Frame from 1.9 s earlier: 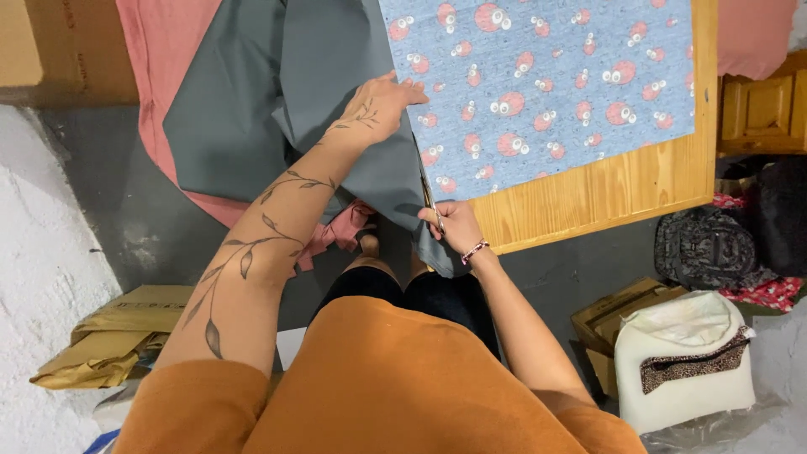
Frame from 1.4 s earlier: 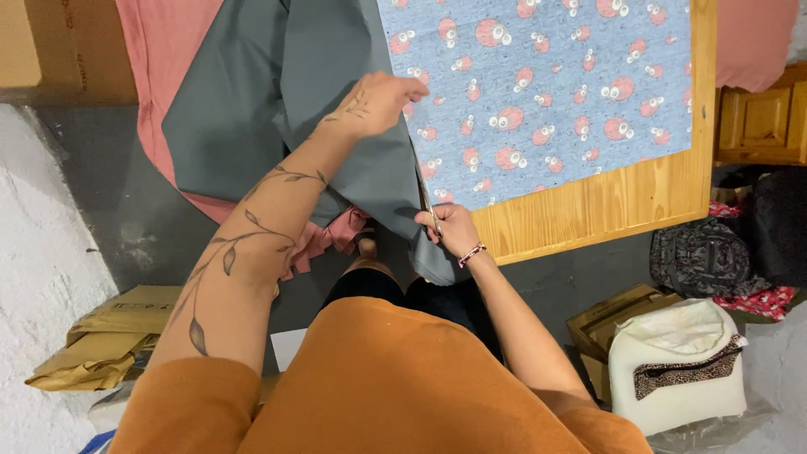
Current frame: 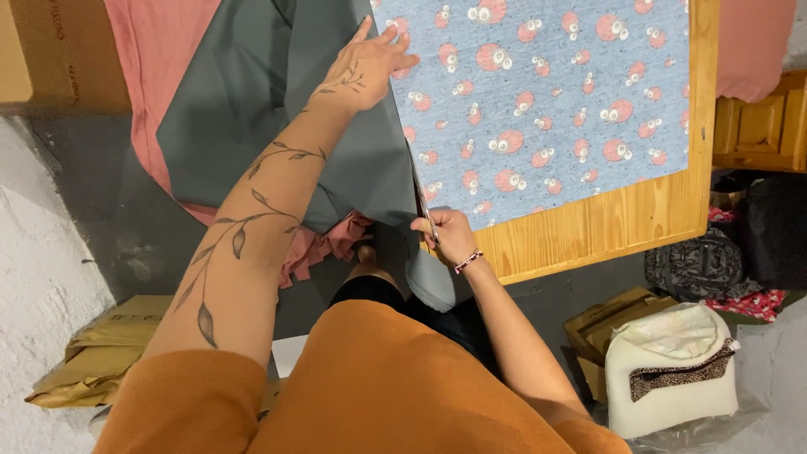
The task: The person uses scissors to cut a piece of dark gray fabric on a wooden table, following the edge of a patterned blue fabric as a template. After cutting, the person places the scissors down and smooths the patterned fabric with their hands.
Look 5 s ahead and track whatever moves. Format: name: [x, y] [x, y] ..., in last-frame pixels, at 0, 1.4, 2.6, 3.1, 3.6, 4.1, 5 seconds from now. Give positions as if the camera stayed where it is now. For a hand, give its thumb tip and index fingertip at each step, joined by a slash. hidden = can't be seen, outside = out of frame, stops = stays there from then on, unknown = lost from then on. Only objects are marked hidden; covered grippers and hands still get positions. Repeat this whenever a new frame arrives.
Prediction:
metal scissors: [424, 208] [417, 189] [413, 174] [410, 162] [406, 149] [403, 134] [401, 124]
dark gray fabric: [284, 107] [277, 103] [273, 104] [273, 102] [282, 85] [270, 75] [267, 69]
left hand: [361, 69]/[413, 65] [367, 71]/[413, 66] [367, 70]/[415, 62] [368, 69]/[413, 51] [362, 42]/[406, 26] [362, 39]/[406, 28] [351, 4]/outside
right hand: [407, 221]/[436, 244] [400, 198]/[427, 224] [400, 183]/[420, 217] [394, 170]/[416, 203] [392, 157]/[413, 191] [388, 146]/[410, 178] [384, 135]/[413, 165]

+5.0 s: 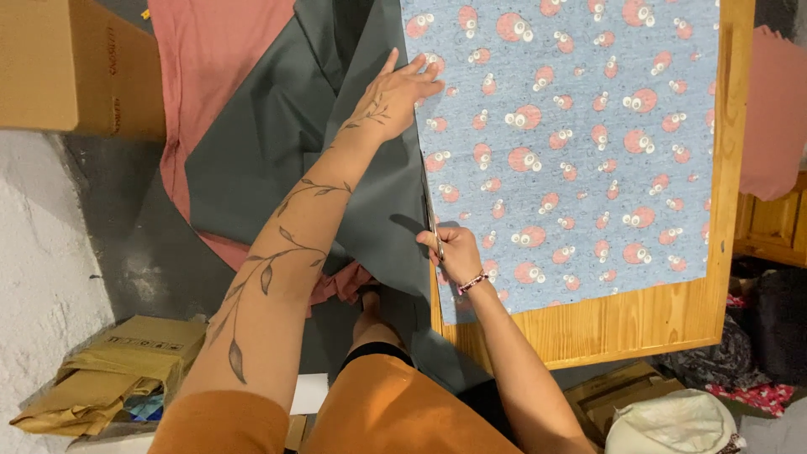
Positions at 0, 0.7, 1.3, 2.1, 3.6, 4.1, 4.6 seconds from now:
metal scissors: [432, 222] [427, 207] [425, 189] [427, 181] [591, 162] [611, 159] [439, 174]
dark gray fabric: [309, 149] [306, 145] [306, 141] [309, 143] [317, 135] [311, 123] [306, 111]
blue patterned fabric: [565, 145] [565, 145] [565, 145] [565, 145] [568, 131] [571, 117] [571, 117]
left hand: [396, 99]/[442, 87] [398, 97]/[443, 86] [393, 99]/[443, 86] [388, 99]/[442, 86] [406, 179]/[413, 164] [404, 175]/[404, 146] [404, 171]/[402, 148]
right hand: [415, 231]/[440, 262] [412, 216]/[429, 251] [409, 195]/[427, 233] [410, 197]/[433, 232] [557, 186]/[611, 172] [564, 180]/[589, 200] [435, 193]/[435, 223]

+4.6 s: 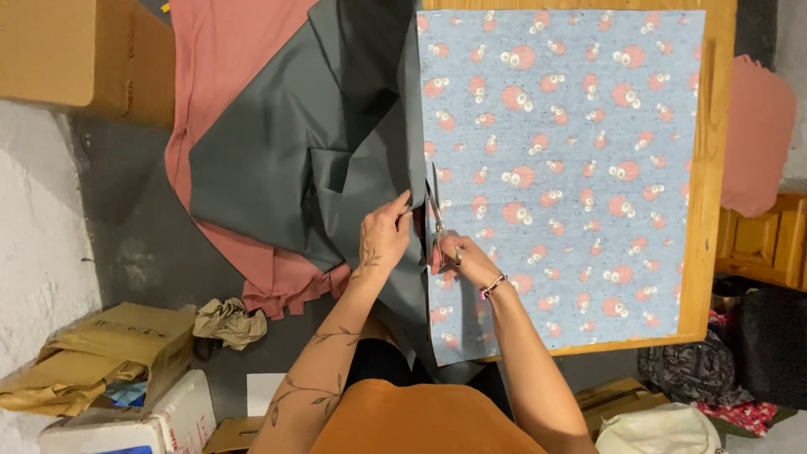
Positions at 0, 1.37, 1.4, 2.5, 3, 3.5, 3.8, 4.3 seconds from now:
metal scissors: [439, 221] [430, 199] [430, 199] [430, 166] [428, 151] [427, 142] [428, 145] [581, 129]
right hand: [434, 238]/[431, 263] [407, 201]/[422, 234] [407, 201]/[421, 234] [409, 169]/[424, 206] [409, 159]/[423, 196] [406, 146]/[422, 184] [407, 148]/[424, 185] [540, 149]/[576, 156]

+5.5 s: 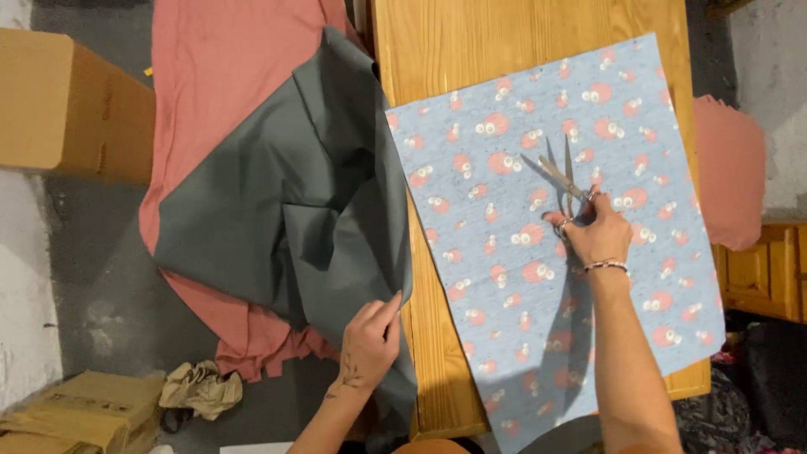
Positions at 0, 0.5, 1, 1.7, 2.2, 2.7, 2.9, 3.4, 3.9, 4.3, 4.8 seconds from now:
metal scissors: [570, 189] [538, 213] [420, 219] [415, 217] [413, 210] [525, 171] [520, 166] [539, 189] [540, 183] [469, 100] [458, 84]
dark gray fabric: [303, 199] [295, 198] [288, 190] [291, 188] [290, 189] [294, 187] [294, 181] [282, 153] [278, 141] [285, 131] [291, 127]
blue patterned fabric: [561, 237] [550, 221] [550, 221] [550, 221] [550, 221] [550, 221] [552, 219] [551, 227] [540, 213] [520, 178] [504, 150]
left hand: [395, 314]/[399, 291] [391, 314]/[402, 294] [393, 314]/[400, 293] [398, 314]/[403, 292] [398, 316]/[404, 292] [394, 311]/[399, 292] [390, 308]/[399, 292] [385, 228]/[379, 234] [392, 115]/[375, 117] stops
right hand: [549, 214]/[586, 216] [517, 240]/[526, 242] [417, 240]/[430, 259] [401, 230]/[427, 251] [396, 222]/[425, 245] [497, 191]/[507, 181] [498, 190]/[543, 154] [510, 212]/[552, 203] [524, 215]/[556, 206] [478, 134]/[490, 120] [474, 106]/[495, 65]

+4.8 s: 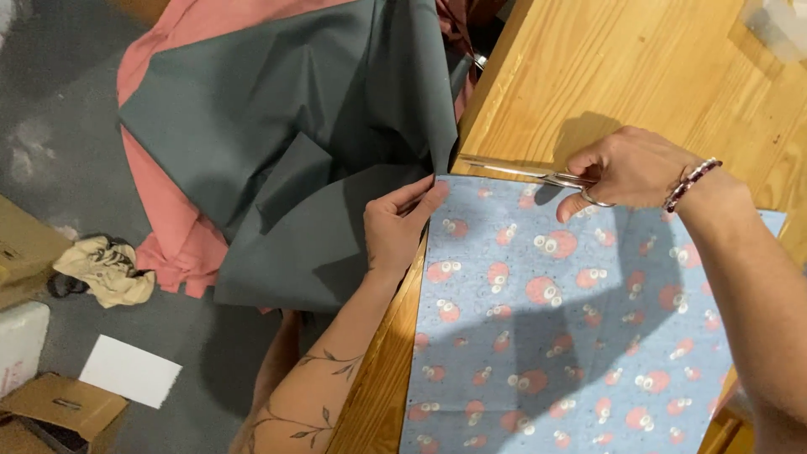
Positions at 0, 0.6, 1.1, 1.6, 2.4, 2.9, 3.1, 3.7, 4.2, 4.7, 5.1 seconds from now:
metal scissors: [550, 178] [527, 177] [525, 180] [524, 178] [530, 176] [444, 311] [423, 305] [418, 296] [418, 290] [422, 294] [426, 294]
dark gray fabric: [309, 139] [313, 135] [310, 135] [309, 135] [305, 136] [293, 141] [290, 143] [291, 143] [293, 144] [301, 145] [321, 157]
blue patterned fabric: [580, 334] [564, 309] [562, 307] [562, 305] [564, 309] [562, 331] [562, 331] [562, 331] [562, 331] [562, 331] [576, 349]
left hand: [444, 190]/[433, 175] [439, 189]/[430, 178] [437, 187]/[430, 177] [437, 187]/[429, 176] [438, 184]/[427, 173] [401, 183]/[404, 166] [401, 183]/[405, 165] [404, 184]/[411, 165] [407, 183]/[411, 165] [410, 180]/[419, 137] [409, 177]/[442, 155]
right hand: [555, 217]/[610, 184] [552, 208]/[580, 193] [552, 219]/[586, 196] [549, 217]/[589, 187] [556, 214]/[599, 195] [436, 350]/[447, 381] [405, 327]/[415, 369] [390, 315]/[405, 344] [385, 304]/[401, 334] [391, 313]/[418, 345] [393, 326]/[417, 347]

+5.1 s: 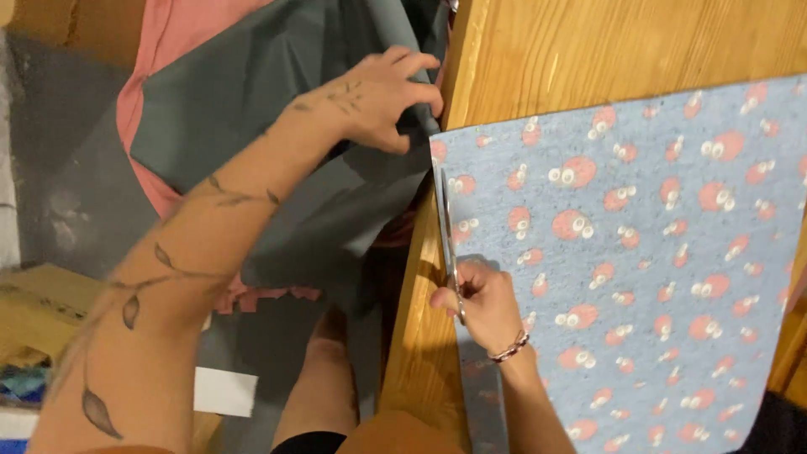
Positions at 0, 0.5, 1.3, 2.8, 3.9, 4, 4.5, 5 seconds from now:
metal scissors: [451, 256] [455, 251] [448, 247] [446, 239] [440, 232] [440, 232] [444, 230] [458, 225]
dark gray fabric: [315, 151] [304, 122] [315, 59] [313, 57] [312, 63] stops
blue patterned fabric: [618, 271] [584, 265] [578, 255] stops
left hand: [405, 146]/[432, 114] [415, 141]/[386, 116] [421, 176]/[423, 147] [424, 181]/[413, 138] [421, 181]/[414, 131] [422, 183]/[411, 127] [420, 184]/[412, 119] [422, 183]/[411, 116]
right hand: [428, 294]/[456, 309] [426, 292]/[456, 305] [425, 285]/[457, 297] [415, 257]/[447, 282] [417, 246]/[441, 285] [416, 247]/[440, 285] [428, 240]/[445, 282] [457, 255]/[466, 283]

